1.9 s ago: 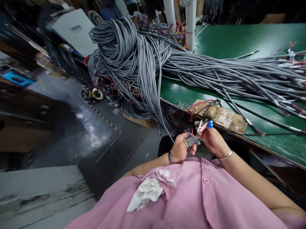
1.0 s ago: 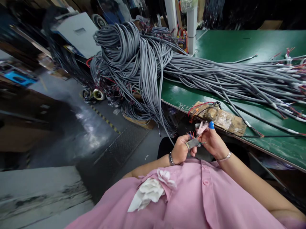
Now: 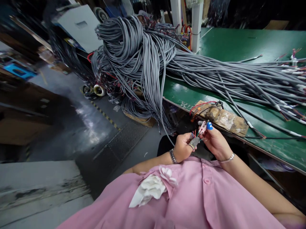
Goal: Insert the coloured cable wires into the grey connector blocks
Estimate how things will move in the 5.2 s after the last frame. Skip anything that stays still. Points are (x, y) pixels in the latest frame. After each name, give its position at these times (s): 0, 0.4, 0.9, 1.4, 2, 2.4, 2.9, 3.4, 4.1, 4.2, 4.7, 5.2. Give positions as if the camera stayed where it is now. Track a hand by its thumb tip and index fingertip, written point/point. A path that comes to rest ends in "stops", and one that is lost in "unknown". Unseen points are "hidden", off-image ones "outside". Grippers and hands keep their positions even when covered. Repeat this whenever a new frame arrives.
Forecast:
left hand: (199, 140)/(197, 143) (192, 140)/(192, 141) (195, 139)/(195, 138) (195, 140)/(195, 138) (192, 145)/(191, 144) (199, 151)/(197, 150) (197, 141)/(196, 142) (198, 140)/(195, 142) (198, 141)/(196, 143) (198, 141)/(196, 143) (195, 141)/(193, 145) (192, 135)/(192, 139)
right hand: (208, 124)/(203, 128) (214, 127)/(204, 133) (212, 124)/(204, 128) (210, 121)/(202, 123) (202, 140)/(199, 140) (199, 141)/(199, 141) (209, 123)/(202, 129) (213, 124)/(203, 129) (212, 122)/(203, 125) (212, 122)/(203, 125) (216, 123)/(205, 128) (212, 126)/(206, 130)

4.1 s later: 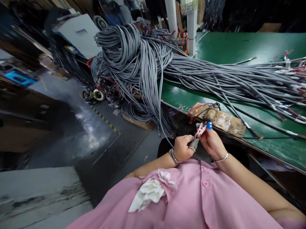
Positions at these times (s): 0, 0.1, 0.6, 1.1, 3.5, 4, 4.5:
grey cable with coloured wires: (164, 134) (165, 133) (165, 134) (164, 132) (133, 77) (139, 78) (138, 77)
left hand: (197, 143)/(194, 145) (197, 143)/(194, 145) (193, 143)/(191, 147) (190, 137)/(191, 141) (137, 80)/(137, 78) stops
right hand: (209, 124)/(201, 127) (210, 124)/(201, 127) (213, 124)/(203, 130) (210, 128)/(204, 132) (195, 65)/(196, 66) (175, 50)/(181, 50) (173, 51)/(176, 49)

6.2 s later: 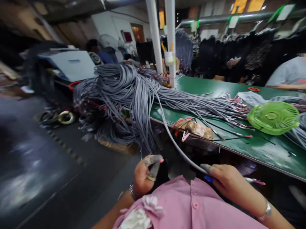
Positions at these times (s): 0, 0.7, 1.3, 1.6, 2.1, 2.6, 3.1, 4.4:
grey cable with coloured wires: (175, 145) (144, 163) (153, 156) (152, 157) (149, 161) (151, 156) (156, 149) (155, 146)
left hand: (157, 165)/(159, 158) (173, 184)/(169, 181) (168, 163)/(170, 173) (167, 160)/(170, 166) (169, 171)/(172, 165) (175, 167)/(172, 171) (177, 154)/(180, 154) (170, 151)/(170, 153)
right hand: (213, 176)/(205, 173) (186, 173)/(182, 176) (176, 163)/(173, 156) (173, 165)/(168, 157) (182, 157)/(180, 151) (177, 156)/(174, 151) (173, 161)/(172, 166) (175, 155)/(177, 158)

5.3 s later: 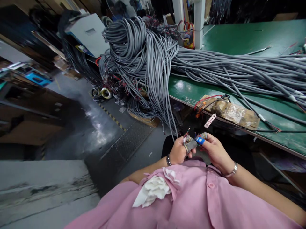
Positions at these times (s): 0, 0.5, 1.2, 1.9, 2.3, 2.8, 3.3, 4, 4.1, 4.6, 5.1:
grey cable with coloured wires: (174, 130) (175, 127) (174, 129) (177, 132) (178, 132) (177, 130) (176, 128) (178, 120) stops
left hand: (196, 142)/(193, 147) (194, 136)/(192, 141) (194, 140)/(191, 145) (201, 149)/(196, 154) (201, 150)/(197, 154) (198, 146)/(193, 149) (196, 140)/(193, 145) (198, 132)/(197, 133) (198, 132)/(198, 133) (200, 133)/(200, 133) (201, 133)/(200, 134)
right hand: (198, 139)/(199, 140) (198, 136)/(200, 138) (207, 136)/(203, 137) (202, 141)/(203, 143) (204, 144)/(206, 146) (209, 138)/(207, 143) (205, 147)/(207, 149) (216, 118)/(210, 125) (220, 117)/(208, 124) (219, 114)/(209, 119) (218, 115)/(209, 121)

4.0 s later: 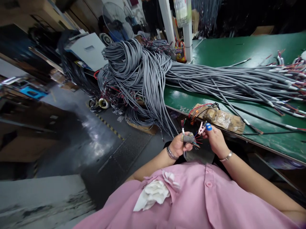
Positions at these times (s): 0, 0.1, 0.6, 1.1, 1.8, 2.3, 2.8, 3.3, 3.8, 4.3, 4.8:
left hand: (191, 139)/(191, 140) (192, 139)/(192, 140) (193, 139)/(194, 140) (194, 140)/(194, 140) (194, 143)/(191, 146) (195, 138)/(193, 141) (199, 139)/(194, 143) (195, 141)/(192, 145) (197, 139)/(194, 142) (197, 137)/(195, 142) (196, 141)/(192, 145)
right hand: (207, 125)/(202, 132) (210, 124)/(200, 131) (208, 122)/(201, 126) (208, 122)/(201, 127) (209, 124)/(202, 128) (206, 126)/(201, 130) (207, 122)/(201, 126) (210, 122)/(200, 126) (209, 123)/(201, 129) (209, 122)/(200, 126) (208, 128)/(199, 136)

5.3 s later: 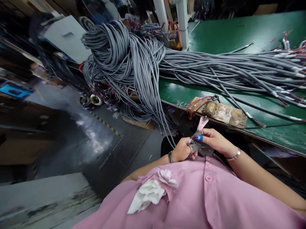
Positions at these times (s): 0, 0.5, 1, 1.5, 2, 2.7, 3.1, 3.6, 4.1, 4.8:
grey cable with coloured wires: (170, 137) (170, 137) (170, 131) (172, 132) (171, 131) (171, 132) (171, 132) (172, 138) (170, 135) (169, 133)
left hand: (202, 147)/(197, 151) (201, 145)/(197, 149) (194, 136)/(193, 140) (198, 137)/(195, 141) (194, 136)/(193, 140) (196, 135)/(195, 139) (197, 138)/(195, 142) (204, 149)/(199, 153) (197, 140)/(198, 146) (192, 138)/(193, 141)
right hand: (198, 139)/(196, 140) (197, 139)/(197, 140) (210, 120)/(201, 126) (207, 119)/(201, 123) (206, 120)/(202, 125) (206, 120)/(202, 127) (211, 119)/(200, 126) (197, 142)/(197, 143) (198, 138)/(199, 140) (195, 136)/(196, 139)

